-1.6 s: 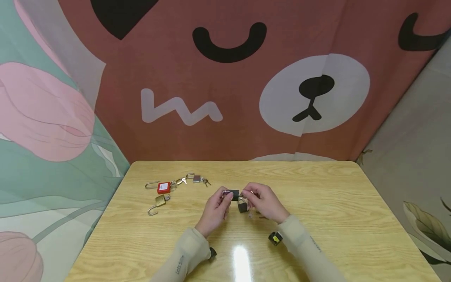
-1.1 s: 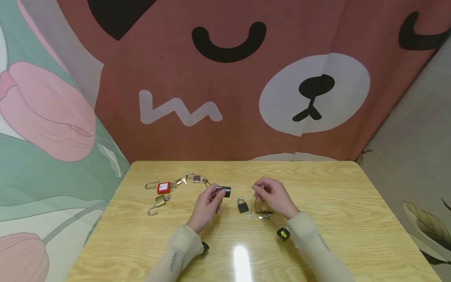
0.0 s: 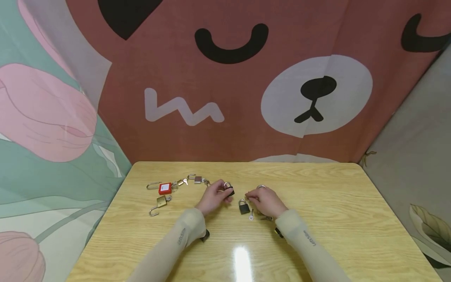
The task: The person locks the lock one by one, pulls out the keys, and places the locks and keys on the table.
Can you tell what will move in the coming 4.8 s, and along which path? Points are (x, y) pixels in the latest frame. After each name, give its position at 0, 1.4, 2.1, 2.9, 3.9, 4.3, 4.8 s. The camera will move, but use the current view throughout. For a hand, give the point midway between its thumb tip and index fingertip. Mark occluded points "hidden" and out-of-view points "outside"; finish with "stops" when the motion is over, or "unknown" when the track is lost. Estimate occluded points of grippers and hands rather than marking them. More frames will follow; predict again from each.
black padlock: (230, 190) (240, 189) (242, 188) (244, 192) (244, 194) (243, 196) hidden
left hand: (232, 191) (243, 189) (243, 186) (244, 192) (246, 195) (235, 192) (201, 179)
right hand: (249, 198) (244, 186) (243, 187) (244, 197) (244, 195) (242, 195) (229, 194)

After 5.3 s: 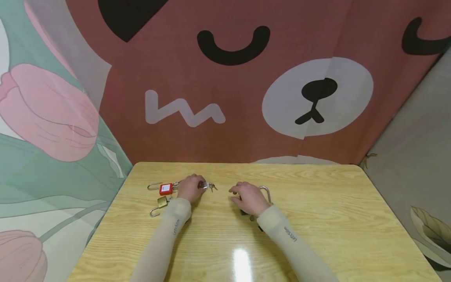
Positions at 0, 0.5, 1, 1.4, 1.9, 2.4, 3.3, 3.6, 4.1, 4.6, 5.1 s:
silver padlock: (202, 185) (211, 193) (222, 192) (229, 193) (237, 191) (241, 188) (238, 190) (238, 191) (238, 191) (236, 192) (229, 190)
keys of the silver padlock: (212, 186) (223, 195) (230, 193) hidden hidden hidden hidden hidden (247, 195) (243, 192) (248, 189)
left hand: (207, 187) (216, 195) (226, 193) (233, 193) (231, 186) (234, 192) (234, 187) (240, 189) (238, 190) (236, 190) (231, 187)
right hand: (231, 197) (231, 197) (227, 191) (231, 193) (239, 192) (243, 188) (240, 191) (239, 192) (241, 189) (240, 186) (246, 184)

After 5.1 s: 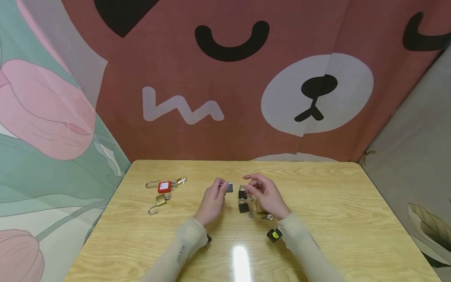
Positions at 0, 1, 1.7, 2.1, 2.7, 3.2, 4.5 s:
silver padlock: (228, 188) (222, 187) (226, 193) (228, 194) (226, 195) (227, 196) (224, 210)
keys of the silver padlock: (247, 187) (233, 209) stops
left hand: (230, 185) (224, 185) (227, 191) (229, 189) (234, 190) (232, 195) (227, 210)
right hand: (245, 182) (235, 208) (229, 193) (229, 198) (229, 197) (228, 198) (225, 214)

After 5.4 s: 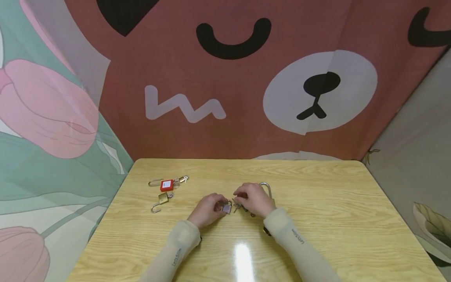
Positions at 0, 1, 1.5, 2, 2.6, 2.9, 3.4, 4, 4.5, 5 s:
small brass padlock: (182, 180) (182, 180) (186, 182) (190, 185) (218, 179) (226, 180) (230, 182) (235, 180) (235, 184) (236, 184)
keys of the small brass padlock: (186, 179) (186, 179) (186, 179) (194, 185) hidden hidden hidden (230, 179) (235, 190) hidden
left hand: (229, 209) (222, 200) (190, 179) (194, 187) (224, 180) (230, 180) (230, 176) (233, 180) (236, 185) (235, 185)
right hand: (236, 198) (234, 199) (219, 189) (209, 193) (220, 183) (227, 183) (232, 180) (234, 178) (235, 181) (240, 183)

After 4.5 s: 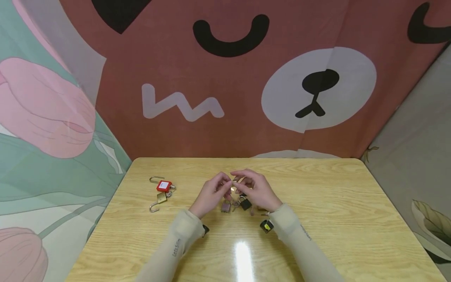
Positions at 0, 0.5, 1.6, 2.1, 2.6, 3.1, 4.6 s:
small brass padlock: (234, 183) (235, 183) (236, 186) (239, 184) (238, 185) (235, 185) (246, 178)
right hand: (234, 180) (239, 182) (240, 186) (243, 181) (241, 184) (237, 183) (248, 176)

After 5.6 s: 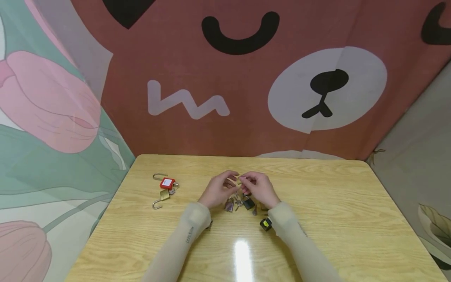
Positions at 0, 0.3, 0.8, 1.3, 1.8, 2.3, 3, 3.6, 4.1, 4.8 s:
small brass padlock: (240, 179) (238, 181) (236, 179) (232, 184) (233, 186) (233, 186) (234, 186) (234, 186) (234, 186) hidden
red padlock with key: (167, 183) (167, 183) (167, 183) (167, 183) (167, 183) (167, 183) (167, 183) (170, 183) (172, 182) (207, 183)
left hand: (241, 182) (241, 183) (237, 181) (234, 185) (236, 185) (235, 186) (225, 193) (177, 181) (178, 183) (215, 184)
right hand: (241, 180) (241, 180) (240, 180) (237, 187) (238, 191) (238, 191) (238, 191) (224, 194) (209, 199) (218, 185)

